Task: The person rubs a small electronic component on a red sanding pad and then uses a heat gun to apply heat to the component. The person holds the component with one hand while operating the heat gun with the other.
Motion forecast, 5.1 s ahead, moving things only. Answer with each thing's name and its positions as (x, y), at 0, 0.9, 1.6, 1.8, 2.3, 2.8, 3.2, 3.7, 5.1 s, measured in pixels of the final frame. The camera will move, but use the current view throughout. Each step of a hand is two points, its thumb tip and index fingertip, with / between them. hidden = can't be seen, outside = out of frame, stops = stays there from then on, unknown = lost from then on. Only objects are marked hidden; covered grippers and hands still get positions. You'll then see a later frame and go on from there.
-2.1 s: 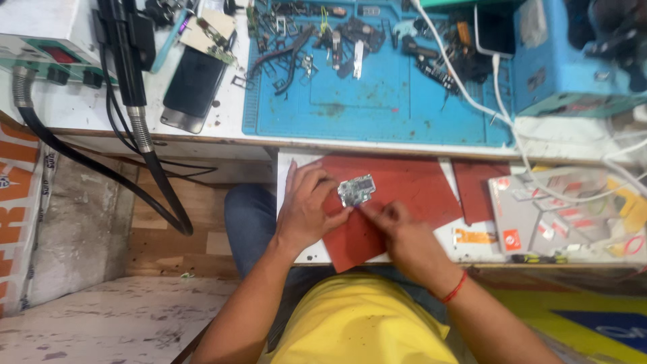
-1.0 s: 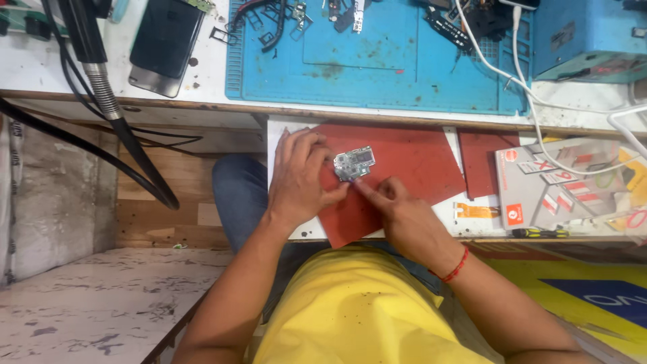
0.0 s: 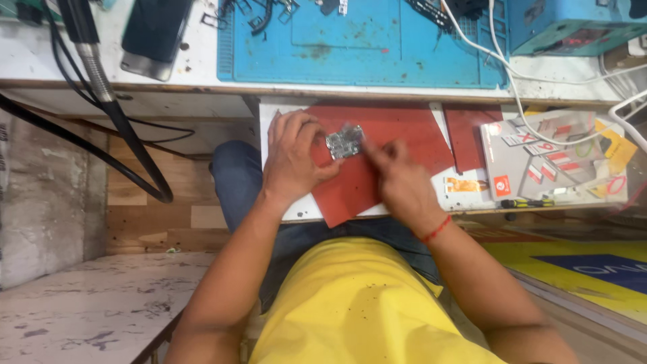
small phone circuit board: (345, 143) (343, 137) (350, 129) (347, 132) (343, 139) (344, 132) (346, 142) (348, 140) (345, 135)
small cleaning toothbrush: (357, 139) (350, 128) (362, 124) (363, 126) (356, 142) (341, 143) (336, 144) (344, 149) (359, 135)
right hand: (389, 173)/(368, 144) (383, 169)/(357, 134) (383, 167)/(368, 132) (385, 166)/(371, 132) (388, 181)/(363, 145) (382, 170)/(350, 147) (378, 167)/(341, 140) (382, 180)/(350, 149) (385, 168)/(366, 135)

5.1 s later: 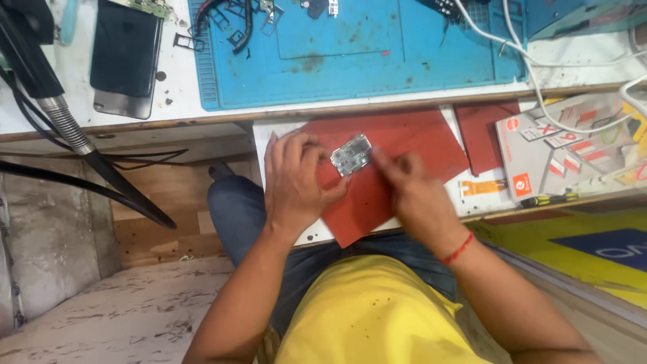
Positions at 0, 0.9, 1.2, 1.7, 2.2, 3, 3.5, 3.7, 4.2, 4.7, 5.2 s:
small cleaning toothbrush: (367, 150) (361, 136) (349, 158) (354, 163) (357, 138) (343, 169) (356, 166) (357, 161) (356, 154) (354, 137) (361, 153)
left hand: (347, 173)/(325, 148) (345, 180)/(323, 158) (344, 180)/(324, 153) (343, 183)/(322, 156) (339, 184)/(327, 155) (339, 187)/(328, 152) (343, 185)/(329, 161) (343, 183)/(328, 158) stops
right hand: (401, 183)/(376, 149) (404, 172)/(375, 143) (394, 178)/(351, 152) (399, 181)/(360, 159) (401, 176)/(371, 146) (385, 202)/(349, 167) (395, 192)/(361, 160) (399, 195)/(368, 161) (397, 192)/(368, 158) (395, 183)/(369, 151) (391, 184)/(367, 151)

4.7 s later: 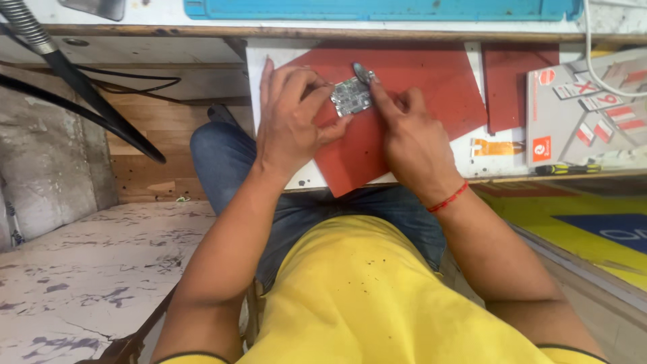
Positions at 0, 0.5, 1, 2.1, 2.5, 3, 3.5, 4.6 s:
small phone circuit board: (353, 96) (358, 99) (353, 98) (349, 112) (356, 106) (356, 105) (355, 113) (357, 112)
small cleaning toothbrush: (365, 76) (371, 94) (367, 101) (361, 97) (362, 98) (373, 82) (367, 93) (352, 124)
left hand: (344, 123)/(331, 92) (346, 126)/(333, 92) (345, 126)/(331, 92) (343, 132)/(326, 98) (345, 131)/(326, 100) (348, 130)/(327, 95) (348, 136)/(328, 104) (346, 138)/(327, 104)
right hand: (403, 133)/(380, 93) (399, 134)/(378, 93) (401, 139)/(376, 99) (393, 145)/(366, 112) (395, 138)/(369, 101) (402, 138)/(375, 100) (399, 151)/(374, 108) (396, 148)/(368, 112)

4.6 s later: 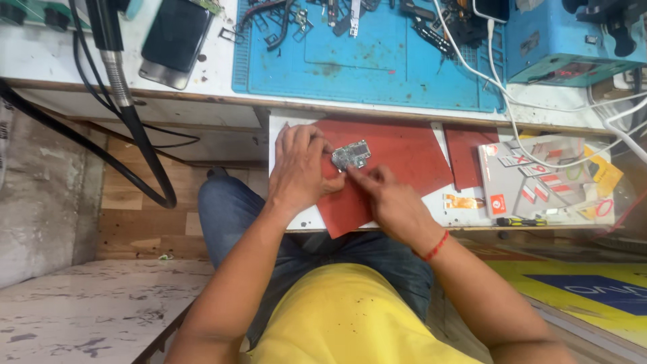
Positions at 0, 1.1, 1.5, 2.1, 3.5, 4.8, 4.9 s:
small cleaning toothbrush: (346, 166) (361, 138) (349, 161) (350, 144) (362, 142) (346, 157) (368, 140)
right hand: (382, 186)/(359, 156) (383, 181)/(364, 151) (384, 188)/(360, 158) (382, 186)/(358, 155) (385, 186)/(364, 156) (381, 186)/(357, 156) (388, 175)/(368, 144)

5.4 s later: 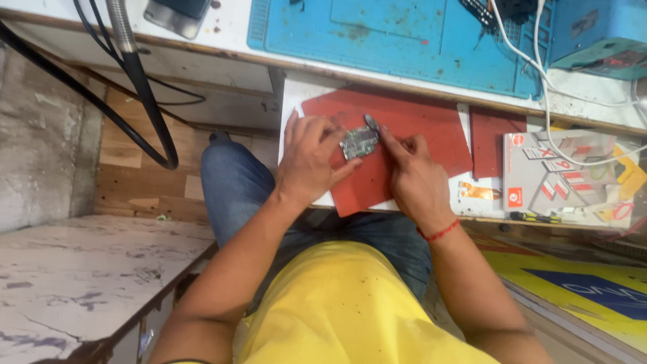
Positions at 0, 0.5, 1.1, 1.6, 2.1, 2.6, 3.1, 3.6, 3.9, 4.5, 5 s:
small cleaning toothbrush: (374, 124) (370, 132) (358, 149) (372, 138) (373, 129) (376, 122) (367, 134) (366, 141) (367, 147) (370, 129) (375, 131)
right hand: (397, 171)/(376, 140) (399, 175)/(375, 145) (385, 180)/(367, 150) (396, 173)/(378, 135) (390, 176)/(373, 140) (397, 175)/(381, 139) (392, 178)/(372, 142) (394, 179)/(371, 143) (397, 177)/(378, 138) stops

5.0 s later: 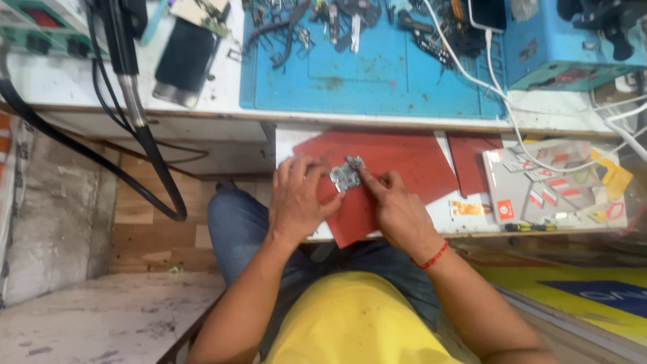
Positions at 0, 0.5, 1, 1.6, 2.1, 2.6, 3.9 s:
small cleaning toothbrush: (356, 165) (356, 163) (356, 162) (346, 178) (358, 172) (352, 181) (346, 176)
right hand: (384, 207)/(361, 175) (381, 205)/(359, 172) (383, 204)/(359, 173) (382, 202)/(357, 172) (384, 197)/(363, 166) (383, 204)/(362, 176) (372, 202)/(352, 175)

